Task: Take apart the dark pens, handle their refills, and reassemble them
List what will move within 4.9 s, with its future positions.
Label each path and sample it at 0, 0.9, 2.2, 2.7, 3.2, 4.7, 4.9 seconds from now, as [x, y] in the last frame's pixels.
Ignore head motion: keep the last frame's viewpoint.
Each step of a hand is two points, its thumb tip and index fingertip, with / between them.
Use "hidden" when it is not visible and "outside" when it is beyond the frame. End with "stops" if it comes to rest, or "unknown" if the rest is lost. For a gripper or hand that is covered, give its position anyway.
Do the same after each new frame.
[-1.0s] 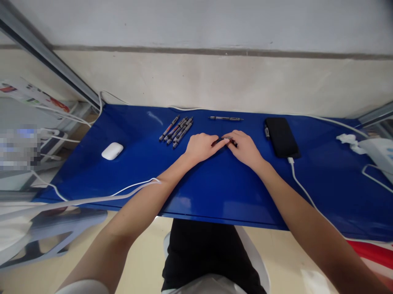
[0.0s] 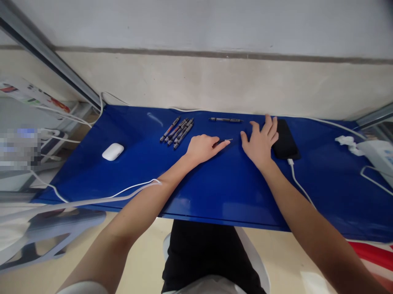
right hand: [243, 132]/[249, 125] [239, 135]/[239, 130] [239, 125]/[234, 131] [232, 132]/[227, 136] [234, 129]/[229, 133] stops

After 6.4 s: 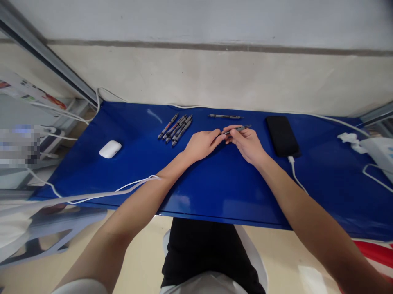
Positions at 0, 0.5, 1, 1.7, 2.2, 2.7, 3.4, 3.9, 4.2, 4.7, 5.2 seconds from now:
gray pen barrel section: [237, 130] [232, 134] [229, 132] hidden hidden [227, 136] [228, 138] hidden hidden hidden hidden
left hand: [226, 137]/[219, 141] [225, 140]/[227, 130] [225, 136]/[221, 136] [226, 138]/[221, 137] [226, 138]/[221, 138] [227, 139]/[222, 137] [229, 141]/[224, 139] stops
right hand: [230, 130]/[225, 131] [221, 137]/[219, 142] [228, 129]/[226, 134] [226, 130]/[226, 139] [226, 130]/[227, 141] [227, 130]/[229, 143] [232, 127]/[227, 142] [228, 129]/[226, 144] stops

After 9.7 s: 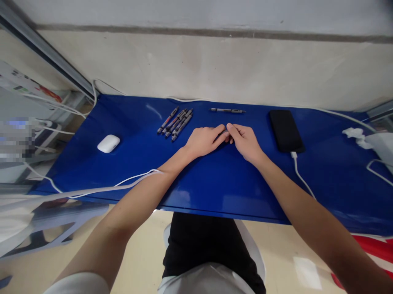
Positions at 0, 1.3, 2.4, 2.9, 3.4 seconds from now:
right hand: [228, 124]/[227, 139] [228, 124]/[227, 139] [241, 124]/[244, 114] [236, 126]/[239, 119] [236, 127]/[239, 121]

